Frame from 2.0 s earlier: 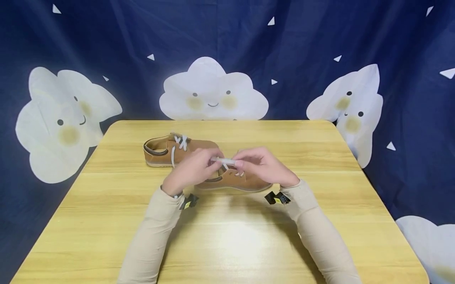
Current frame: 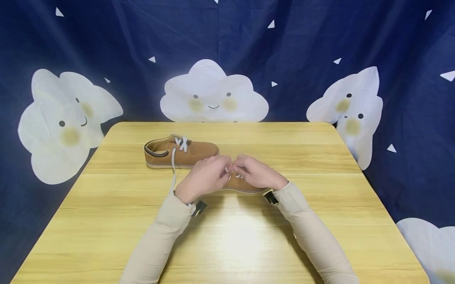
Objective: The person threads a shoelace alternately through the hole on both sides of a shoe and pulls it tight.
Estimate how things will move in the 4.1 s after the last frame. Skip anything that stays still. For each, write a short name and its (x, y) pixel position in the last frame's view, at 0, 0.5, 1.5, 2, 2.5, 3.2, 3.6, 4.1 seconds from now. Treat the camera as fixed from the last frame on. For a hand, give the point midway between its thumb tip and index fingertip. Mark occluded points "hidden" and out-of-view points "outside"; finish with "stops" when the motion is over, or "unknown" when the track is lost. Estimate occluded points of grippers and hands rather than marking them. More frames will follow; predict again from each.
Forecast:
left hand: (228, 174) (226, 181) (224, 188) (220, 201) (209, 218) (192, 233) (192, 224) (209, 195)
right hand: (232, 173) (233, 173) (242, 180) (244, 176) stops

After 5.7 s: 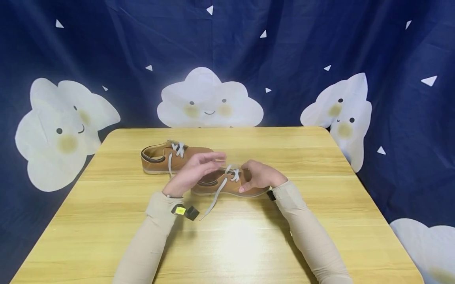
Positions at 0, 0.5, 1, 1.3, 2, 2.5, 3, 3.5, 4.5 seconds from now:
left hand: (221, 161) (235, 169) (232, 161) (230, 154) (225, 161) (225, 171) (224, 167) stops
right hand: (239, 179) (238, 180) (238, 179) (233, 172) (235, 146) (245, 139) (234, 168) (232, 176) (230, 177)

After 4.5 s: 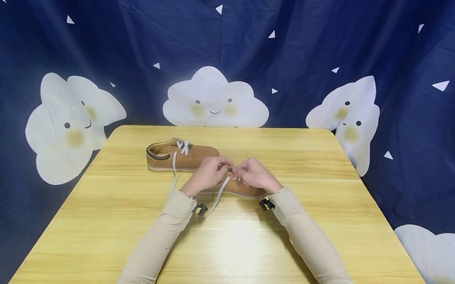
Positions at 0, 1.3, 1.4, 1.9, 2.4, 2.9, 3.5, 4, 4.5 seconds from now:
left hand: (230, 166) (205, 133) (200, 133) (215, 152) (229, 166) (221, 160) (231, 165) (227, 164) (227, 163)
right hand: (234, 176) (239, 187) (239, 186) (239, 186) (240, 186) (240, 184) (241, 182) (241, 181) (234, 180)

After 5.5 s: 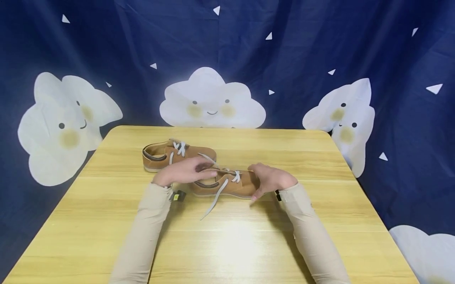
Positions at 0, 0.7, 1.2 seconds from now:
left hand: (212, 170) (203, 180) (204, 177)

